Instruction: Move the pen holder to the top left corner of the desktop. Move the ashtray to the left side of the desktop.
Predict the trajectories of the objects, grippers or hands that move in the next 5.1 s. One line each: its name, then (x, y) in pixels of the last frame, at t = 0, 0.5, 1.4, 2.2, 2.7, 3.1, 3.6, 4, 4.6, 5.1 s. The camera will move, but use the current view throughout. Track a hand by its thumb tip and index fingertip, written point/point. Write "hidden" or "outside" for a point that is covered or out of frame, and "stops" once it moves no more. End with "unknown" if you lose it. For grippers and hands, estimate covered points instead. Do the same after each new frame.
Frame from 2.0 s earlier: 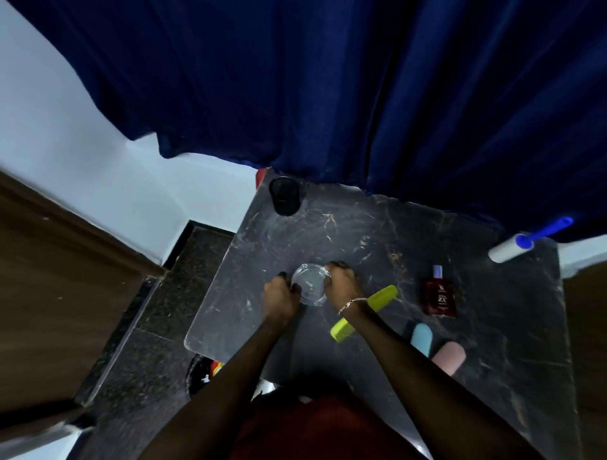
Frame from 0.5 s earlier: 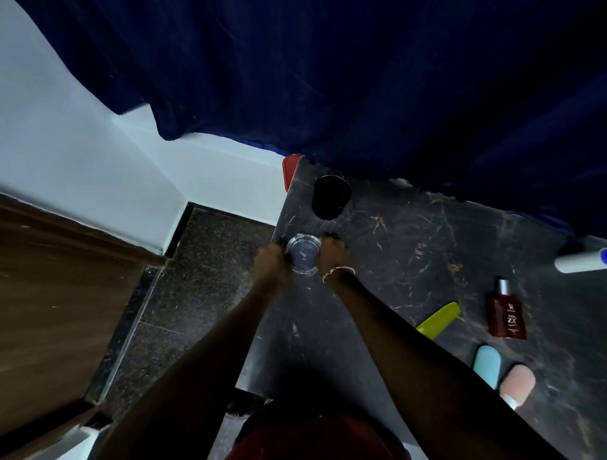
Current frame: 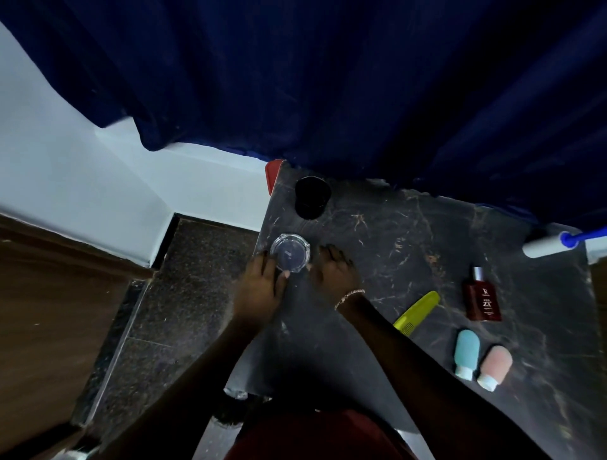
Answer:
dark red perfume bottle: (482, 298) (482, 298) (482, 298) (481, 297) (461, 279) (419, 249) (373, 213) (360, 203) stops
left hand: (283, 272)/(273, 255) (348, 301)/(340, 271) (492, 314)/(472, 286) (485, 303)/(473, 296) (460, 290)/(451, 277) (404, 261)/(407, 248) (356, 226)/(356, 211) (356, 221)/(347, 199) (350, 223)/(345, 201) (364, 252)/(349, 228)
right hand: (312, 266)/(321, 248) (366, 305)/(387, 283) (505, 308)/(511, 291) (490, 311)/(491, 300) (471, 294)/(471, 280) (423, 267)/(429, 261) (377, 226)/(379, 213) (364, 215)/(366, 201) (362, 215)/(363, 202) (379, 247)/(391, 220)

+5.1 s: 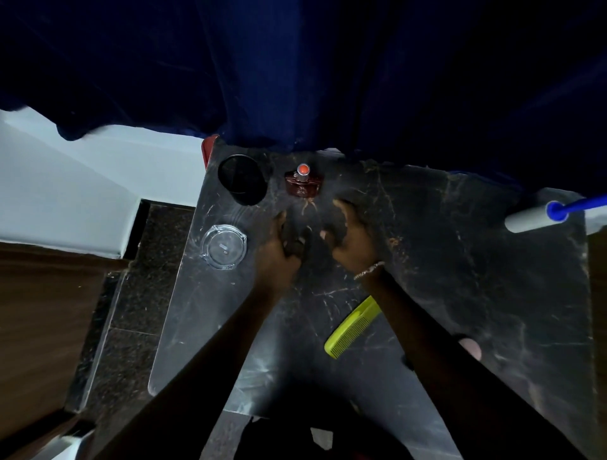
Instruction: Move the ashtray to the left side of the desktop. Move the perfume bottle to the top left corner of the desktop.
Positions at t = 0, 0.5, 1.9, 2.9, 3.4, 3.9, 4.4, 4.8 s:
pink squeeze bottle: (469, 349) (469, 349) (474, 354) (361, 278) (303, 232) (289, 221) stops
left hand: (299, 243)/(285, 214) (389, 338)/(375, 299) (470, 351)/(468, 342) (352, 286)/(352, 278) (296, 241)/(290, 233) (277, 235)/(276, 219) (275, 235)/(275, 219) (282, 236)/(277, 215)
right hand: (322, 234)/(336, 201) (411, 347)/(425, 313) (471, 367)/(475, 365) (368, 303)/(371, 284) (316, 241)/(318, 237) (292, 227)/(296, 216) (295, 232)/(298, 212) (288, 233)/(298, 208)

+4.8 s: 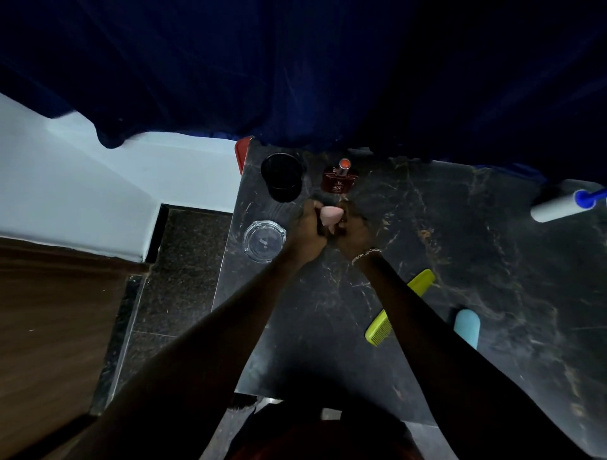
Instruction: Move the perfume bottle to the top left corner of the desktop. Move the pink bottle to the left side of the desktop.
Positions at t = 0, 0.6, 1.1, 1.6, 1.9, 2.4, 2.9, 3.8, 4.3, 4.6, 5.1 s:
light blue squeeze bottle: (467, 329) (467, 329) (467, 329) (472, 337) (471, 335) (451, 328) (374, 287) (327, 247) stops
left hand: (324, 231)/(318, 212) (352, 303)/(341, 267) (433, 343)/(423, 302) (464, 342)/(453, 331) (470, 346)/(462, 336) (447, 340)/(439, 331) (365, 305)/(362, 292) (313, 264)/(312, 246) (312, 263)/(309, 245) (316, 263)/(312, 241) (336, 289)/(323, 267)
right hand: (330, 229)/(337, 205) (369, 301)/(385, 270) (459, 349)/(477, 321) (489, 349)/(493, 332) (481, 353)/(478, 338) (460, 348)/(461, 326) (378, 308)/(379, 291) (328, 256)/(338, 228) (325, 255)/(333, 233) (330, 255)/(334, 233) (361, 283)/(365, 258)

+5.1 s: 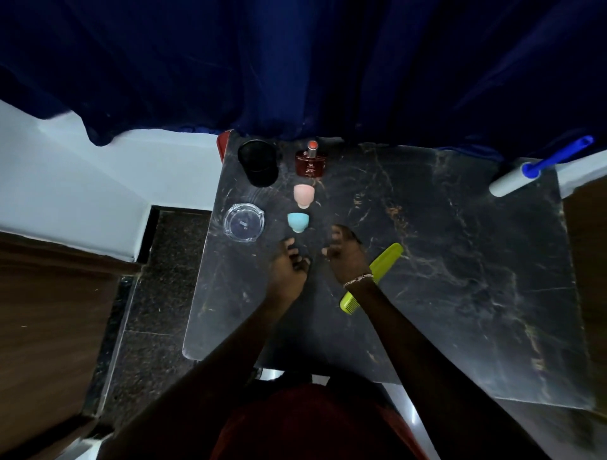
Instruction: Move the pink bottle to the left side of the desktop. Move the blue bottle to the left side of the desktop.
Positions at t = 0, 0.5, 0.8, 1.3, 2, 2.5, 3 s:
yellow-green comb: (375, 273) (375, 273) (374, 269) (378, 268) (374, 249) (358, 205) (345, 194)
left hand: (306, 261)/(294, 242) (362, 293)/(356, 275) (362, 293)/(353, 268) (365, 294)/(357, 277) (370, 266)/(369, 265) (361, 237)/(358, 230) (340, 215)/(335, 211)
right hand: (329, 254)/(332, 231) (376, 282)/(380, 259) (373, 285)/(377, 265) (378, 284)/(375, 270) (379, 260)/(378, 259) (359, 215)/(360, 219) (345, 210)/(343, 201)

